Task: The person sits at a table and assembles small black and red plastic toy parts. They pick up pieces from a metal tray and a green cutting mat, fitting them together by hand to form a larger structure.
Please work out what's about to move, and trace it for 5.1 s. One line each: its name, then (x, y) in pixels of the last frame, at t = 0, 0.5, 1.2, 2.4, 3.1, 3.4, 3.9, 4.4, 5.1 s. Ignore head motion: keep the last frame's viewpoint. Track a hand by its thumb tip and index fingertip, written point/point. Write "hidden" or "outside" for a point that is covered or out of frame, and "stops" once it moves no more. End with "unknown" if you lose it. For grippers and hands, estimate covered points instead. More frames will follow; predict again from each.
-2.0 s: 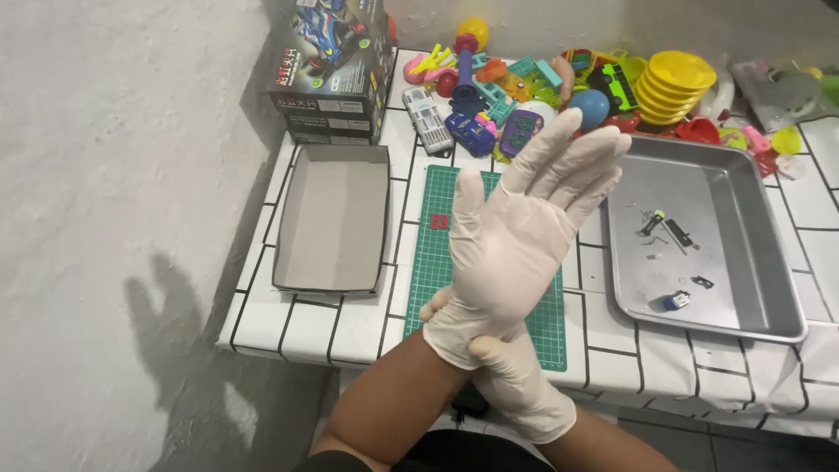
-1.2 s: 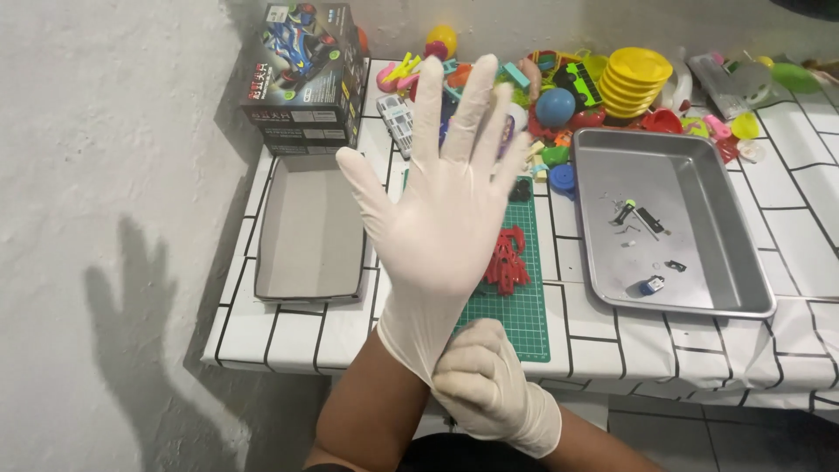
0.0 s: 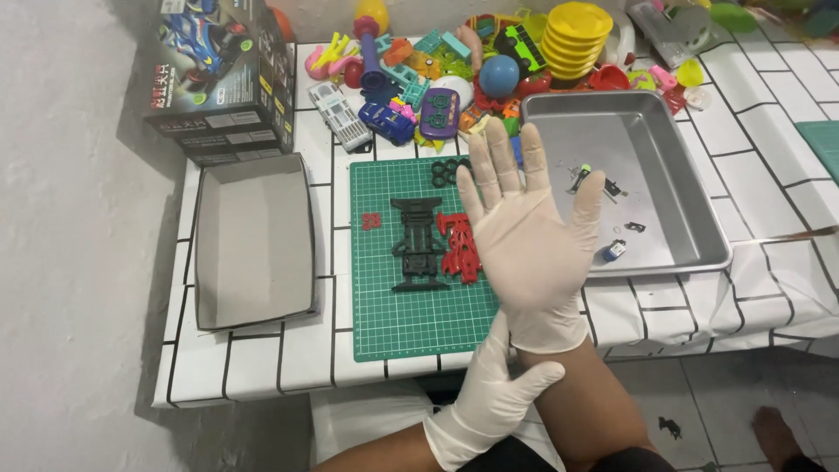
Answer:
flat black plastic plate: (611, 187) (611, 187) (611, 187) (611, 187) (611, 187) (611, 187) (611, 187) (611, 187) (606, 160)
left hand: (558, 363)/(535, 295) (542, 371)/(549, 361) (530, 281)/(529, 265) (400, 335)/(424, 208) (399, 408)/(395, 265) (413, 402)/(401, 266) (389, 375)/(401, 250) (349, 271)/(364, 289) (369, 188)/(363, 175)
right hand: (599, 173)/(528, 129) (630, 179)/(562, 123) (646, 238)/(548, 162) (449, 316)/(449, 310) (456, 384)/(443, 364) (457, 395)/(441, 386) (439, 379)/(433, 363) (641, 175)/(631, 175) (617, 168)/(617, 163)

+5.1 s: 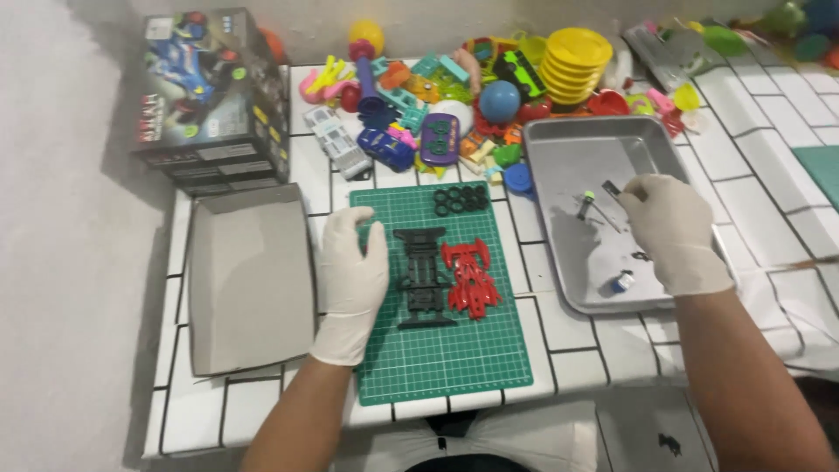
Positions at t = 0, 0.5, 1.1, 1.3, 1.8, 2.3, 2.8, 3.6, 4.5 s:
flat black plastic plate: (613, 190) (388, 207) stops
narrow black plastic gear cover: (583, 208) (583, 208) (583, 208) (583, 208) (561, 196) (536, 182) (410, 207) stops
left hand: (374, 224)/(368, 212) (370, 237)/(357, 213) (386, 232)/(362, 205) (389, 237)/(367, 206) (393, 233)/(371, 204) (386, 228)/(366, 201) (400, 234)/(383, 211) (392, 235)/(380, 210) (391, 235)/(378, 211)
right hand: (625, 198)/(624, 192) (404, 206)/(402, 201) (384, 205)/(388, 199) (407, 190)/(409, 185) (581, 218)/(576, 208) (535, 203)/(539, 203) (420, 218)/(425, 212) (590, 206)/(580, 196) (576, 189)/(576, 186)

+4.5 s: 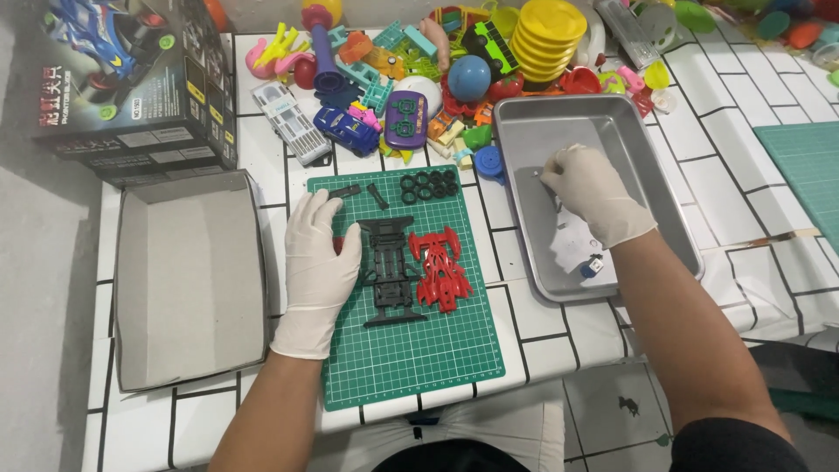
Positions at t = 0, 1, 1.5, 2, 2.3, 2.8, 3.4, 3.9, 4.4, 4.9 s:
thin metal axle rod: hidden hidden hidden hidden hidden (596, 219) (529, 224) (341, 296) hidden hidden
left hand: (354, 226)/(339, 201) (353, 227)/(338, 202) (353, 227)/(338, 204) (353, 227)/(341, 206) (352, 228)/(340, 207) (349, 228)/(336, 207) (304, 218)/(299, 190) (267, 220)/(294, 189) (264, 224)/(299, 192) (269, 220)/(301, 192)
right hand: (547, 173)/(547, 170) (561, 177)/(559, 172) (596, 176)/(593, 171) (613, 222)/(604, 213) (602, 218)/(595, 210) (602, 215)/(595, 211) (532, 224)/(526, 227) (348, 300)/(353, 298) (346, 282)/(352, 278) (347, 282)/(350, 281)

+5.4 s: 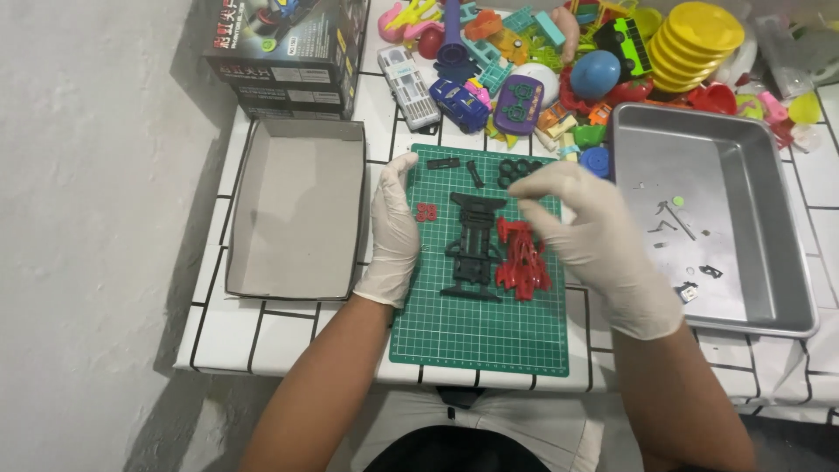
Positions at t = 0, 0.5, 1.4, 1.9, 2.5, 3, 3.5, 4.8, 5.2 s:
thin metal axle rod: (680, 222) (680, 222) (679, 217) (592, 248) (459, 295) (448, 317) hidden (418, 283) (418, 283)
left hand: (383, 172)/(416, 155) (391, 177)/(421, 158) (388, 170)/(425, 158) (467, 201)/(475, 188) (465, 301)/(460, 296) (442, 299)/(445, 310) (413, 311)/(405, 272) (422, 306)/(403, 267) (424, 305)/(413, 274)
right hand: (521, 201)/(506, 195) (699, 231)/(697, 231) (682, 232)/(690, 235) (641, 296)/(644, 297) (456, 331)/(454, 325) (454, 335)/(455, 336) (441, 299)/(454, 310) (433, 307)/(427, 278) (470, 300)/(464, 277)

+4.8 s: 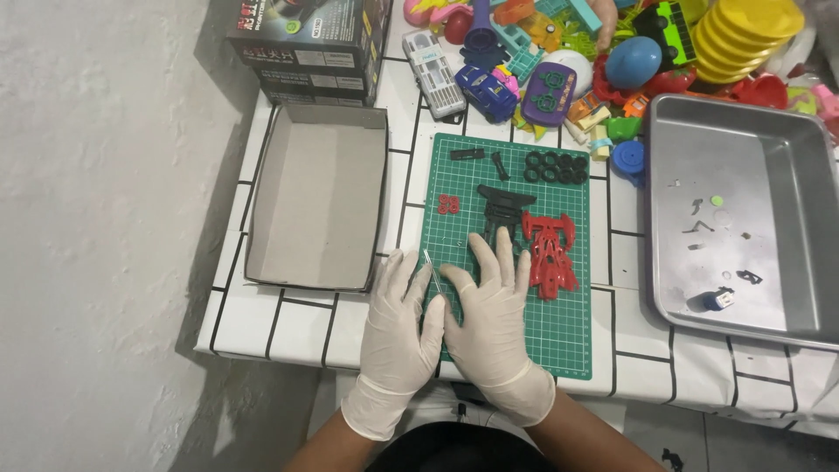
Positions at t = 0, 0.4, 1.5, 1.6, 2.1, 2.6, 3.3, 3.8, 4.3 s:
bent copper contact strip: (697, 227) (697, 227) (697, 227) (697, 227) (718, 224) (690, 237) (642, 259) (577, 288) (525, 312)
left hand: (438, 298)/(419, 257) (439, 297)/(429, 265) stops
right hand: (448, 298)/(443, 269) (486, 293)/(481, 269) (708, 242)/(703, 226) (730, 236)/(718, 227) (724, 210)/(721, 221) (719, 213)/(708, 215) (648, 255)/(647, 259) (517, 315)/(525, 329) (562, 314)/(564, 295)

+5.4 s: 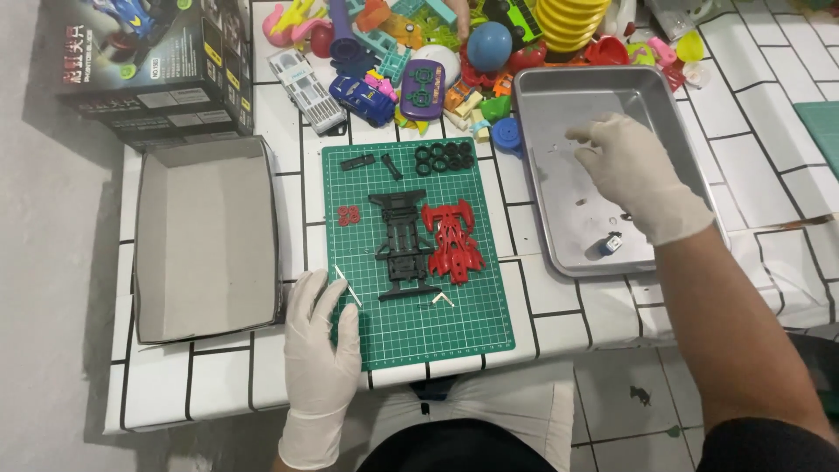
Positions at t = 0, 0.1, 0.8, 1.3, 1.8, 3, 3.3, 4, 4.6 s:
small copper contact piece: hidden hidden (487, 262) (453, 290) (426, 312) stops
small metal clip: (579, 202) (579, 202) (579, 202) (579, 202) (579, 202) (579, 202) hidden hidden (448, 292)
right hand: (579, 150)/(569, 136) (563, 144)/(556, 140) (496, 275)/(497, 267) (431, 308)/(435, 304) (434, 334)/(430, 324) (536, 252)/(525, 255) (585, 205)/(584, 196) (596, 159)/(596, 161) (449, 301)/(453, 297)

